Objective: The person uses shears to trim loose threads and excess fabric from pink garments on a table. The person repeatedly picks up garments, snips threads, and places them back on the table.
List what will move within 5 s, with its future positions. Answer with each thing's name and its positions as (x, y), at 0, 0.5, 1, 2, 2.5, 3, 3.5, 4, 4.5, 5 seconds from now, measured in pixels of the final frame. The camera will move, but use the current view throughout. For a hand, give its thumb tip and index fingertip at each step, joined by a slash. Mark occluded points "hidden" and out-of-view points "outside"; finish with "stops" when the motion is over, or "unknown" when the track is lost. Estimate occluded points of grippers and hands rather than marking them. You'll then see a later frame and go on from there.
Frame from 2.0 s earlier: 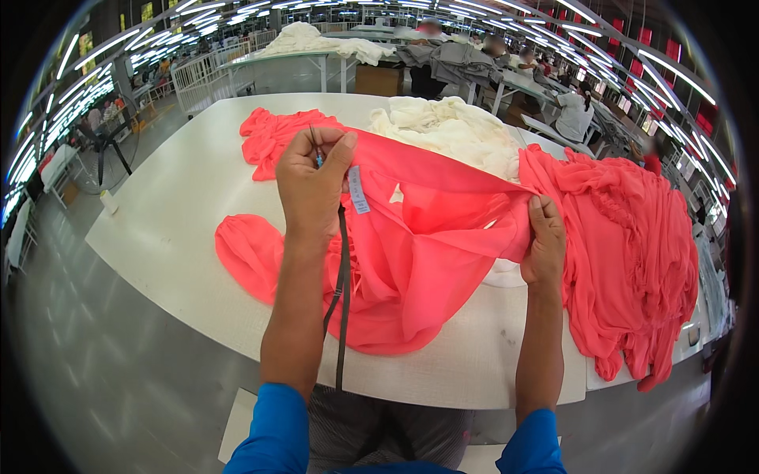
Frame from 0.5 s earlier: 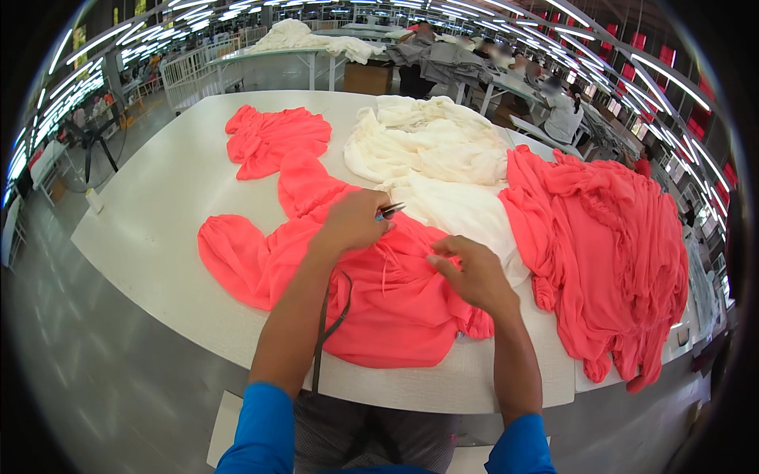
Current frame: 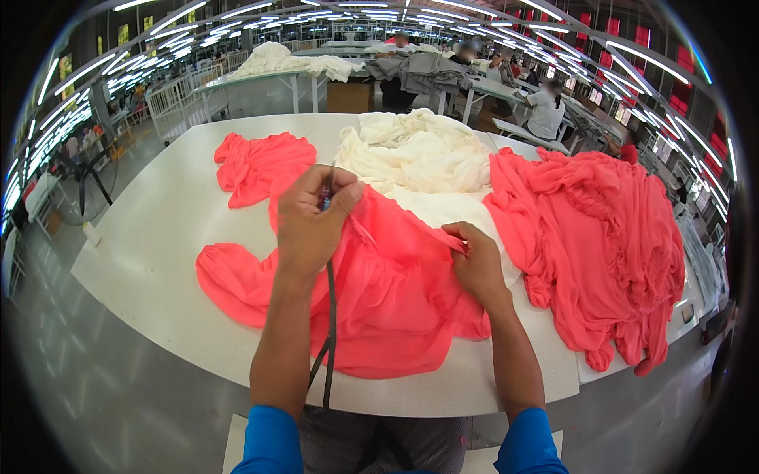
pink long-sleeved garment: (374, 278) (386, 274) (372, 301) (368, 302) (377, 300) (383, 300) stops
thread snips with dark strap: (327, 196) (324, 195) (365, 205) (382, 221) (383, 220) (383, 217) (387, 224) (371, 216) (323, 192) (345, 195)
left hand: (359, 189)/(353, 186) (358, 182)/(350, 184) (400, 204)/(395, 202) (414, 224)/(409, 222) (415, 222)/(410, 220) (417, 221)/(409, 221) (424, 229)/(415, 225) (404, 217)/(397, 216) (340, 185)/(333, 188) (366, 188)/(352, 200)
right hand: (455, 247)/(447, 229) (488, 234)/(494, 215) (414, 292)/(410, 279) (402, 289)/(406, 277) (494, 216)/(455, 238) (434, 267)/(436, 237) (426, 267)/(429, 250) (463, 247)/(453, 228) (472, 243)/(463, 226) (528, 215)/(529, 199)

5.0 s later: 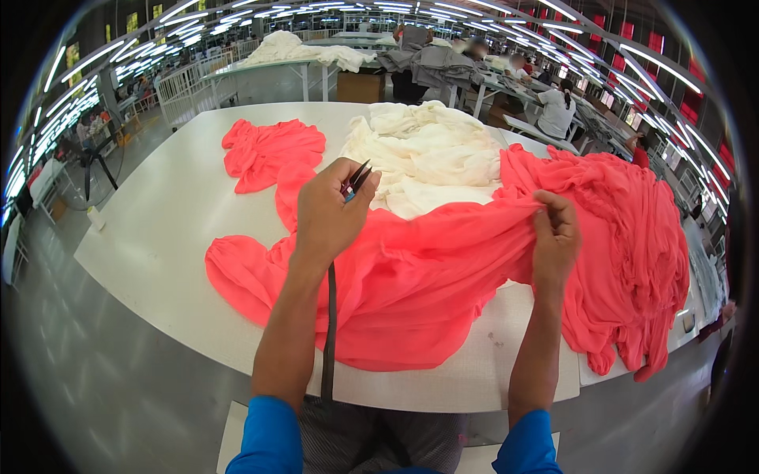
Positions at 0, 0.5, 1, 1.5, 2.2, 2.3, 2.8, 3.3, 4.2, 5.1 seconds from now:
pink long-sleeved garment: (391, 284) (379, 290) (354, 261) (381, 295) (413, 295) (411, 295) (407, 297) (401, 297) stops
thread snips with dark strap: (355, 182) (338, 181) (341, 303) (287, 307) (361, 402) (358, 392) (364, 386) stops
left hand: (376, 176)/(362, 188) (367, 174)/(353, 187) (356, 306)/(349, 294) (301, 311)/(291, 304) (387, 393)/(389, 380) (386, 386)/(382, 376) (391, 385)/(388, 393) (374, 380)/(376, 393) (377, 376)/(380, 392) (386, 387)/(390, 389)
right hand: (538, 211)/(539, 195) (508, 229)/(508, 210) (377, 310)/(382, 308) (481, 351)/(482, 346) (421, 371)/(408, 369) (422, 370)/(409, 373) (410, 379)/(407, 371) (395, 386)/(400, 380) (419, 378)/(410, 370) (397, 398)/(401, 385)

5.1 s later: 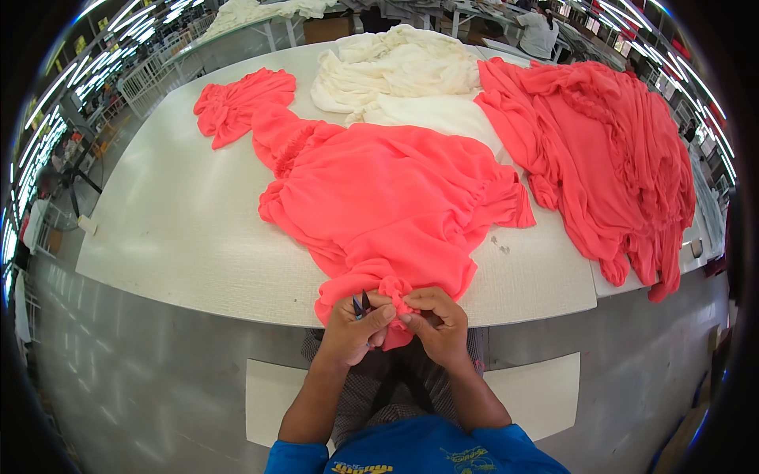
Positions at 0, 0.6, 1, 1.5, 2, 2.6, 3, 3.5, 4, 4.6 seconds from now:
thread snips with dark strap: (362, 308) (367, 311) (371, 331) (377, 331) (377, 331) (367, 330) (369, 331) (364, 331) (337, 310) (351, 313)
left hand: (389, 306)/(394, 310) (397, 308)/(394, 309) (386, 339)/(380, 313) (388, 341)/(384, 317) (387, 340)/(385, 318) (378, 339)/(368, 317) (388, 328)/(375, 318) (387, 324)/(379, 317) (366, 314)/(349, 308) (378, 306)/(362, 304)
right hand: (404, 319)/(406, 305) (400, 325)/(407, 309) (400, 324)/(406, 312) (399, 324)/(406, 311) (400, 323)/(404, 311) (397, 328)/(403, 307) (392, 335)/(397, 304) (395, 342)/(397, 301) (392, 330)/(394, 317) (408, 310)/(409, 309)

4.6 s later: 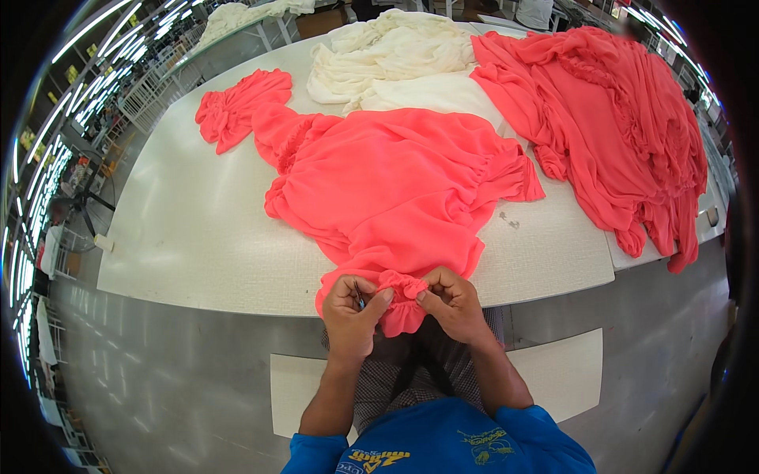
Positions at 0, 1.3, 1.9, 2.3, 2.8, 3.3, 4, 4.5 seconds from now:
pink long-sleeved garment: (391, 190) (379, 201) (387, 180) (395, 179) (384, 174) (397, 168) (390, 183) (387, 183)
thread snips with dark strap: (361, 301) (204, 359) (164, 155) (404, 242) (392, 194) (417, 228) (330, 182) (333, 182)
left hand: (388, 292)/(371, 291) (213, 340)/(207, 339) (173, 120)/(169, 121) (418, 244)/(417, 230) (409, 194)/(407, 191) (438, 221)/(426, 209) (347, 166)/(338, 171) (355, 169)/(346, 174)
right hand: (418, 293)/(419, 293) (412, 316)/(407, 299) (494, 147)/(490, 129) (475, 216)/(464, 202) (459, 175)/(459, 168) (457, 180)/(458, 173) (494, 164)/(495, 147) (494, 157)/(509, 133)

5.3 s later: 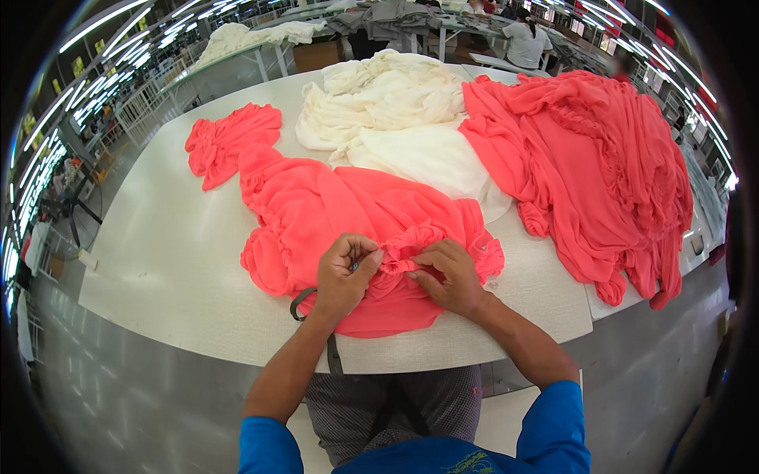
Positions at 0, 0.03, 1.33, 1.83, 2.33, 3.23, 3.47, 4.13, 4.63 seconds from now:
pink long-sleeved garment: (362, 237) (362, 237) (369, 244) (364, 234) (360, 238) (358, 245) (356, 247) (356, 246) (340, 236)
thread snips with dark strap: (355, 262) (355, 262) (302, 241) (392, 303) (411, 305) (319, 254) (316, 252) (303, 241) (363, 266)
left hand: (379, 251)/(373, 248) (379, 251)/(374, 249) (316, 222)/(313, 223) (411, 285)/(412, 267) (425, 299)/(430, 274) (335, 238)/(328, 243) (333, 239)/(329, 237) (326, 238)/(327, 230) (391, 261)/(383, 244)
right hand: (414, 277)/(417, 261) (415, 276)/(419, 262) (493, 232)/(495, 210) (429, 247)/(436, 244) (424, 261)/(424, 247) (469, 221)/(466, 222) (477, 217)/(471, 212) (479, 217)/(468, 205) (421, 270)/(405, 240)

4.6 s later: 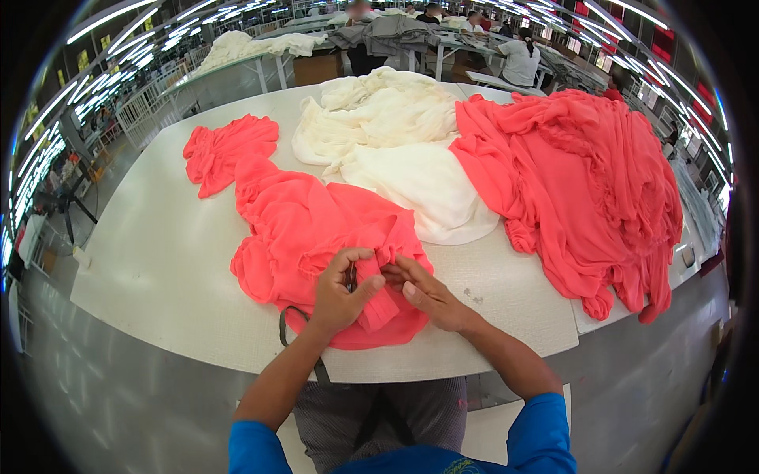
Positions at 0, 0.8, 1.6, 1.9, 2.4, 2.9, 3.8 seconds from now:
pink long-sleeved garment: (330, 249) (283, 243) (88, 286) (128, 288) (125, 302) (219, 294) (409, 212)
thread snips with dark strap: (351, 278) (180, 228) hidden hidden hidden hidden (413, 355)
left hand: (378, 275)/(371, 258) (222, 195)/(217, 194) unknown
right hand: (407, 284)/(393, 255) (397, 283)/(388, 264) (250, 294)/(252, 238) (328, 181)/(324, 194) (411, 288)/(416, 252) (499, 254)/(481, 250) (506, 284)/(493, 270)

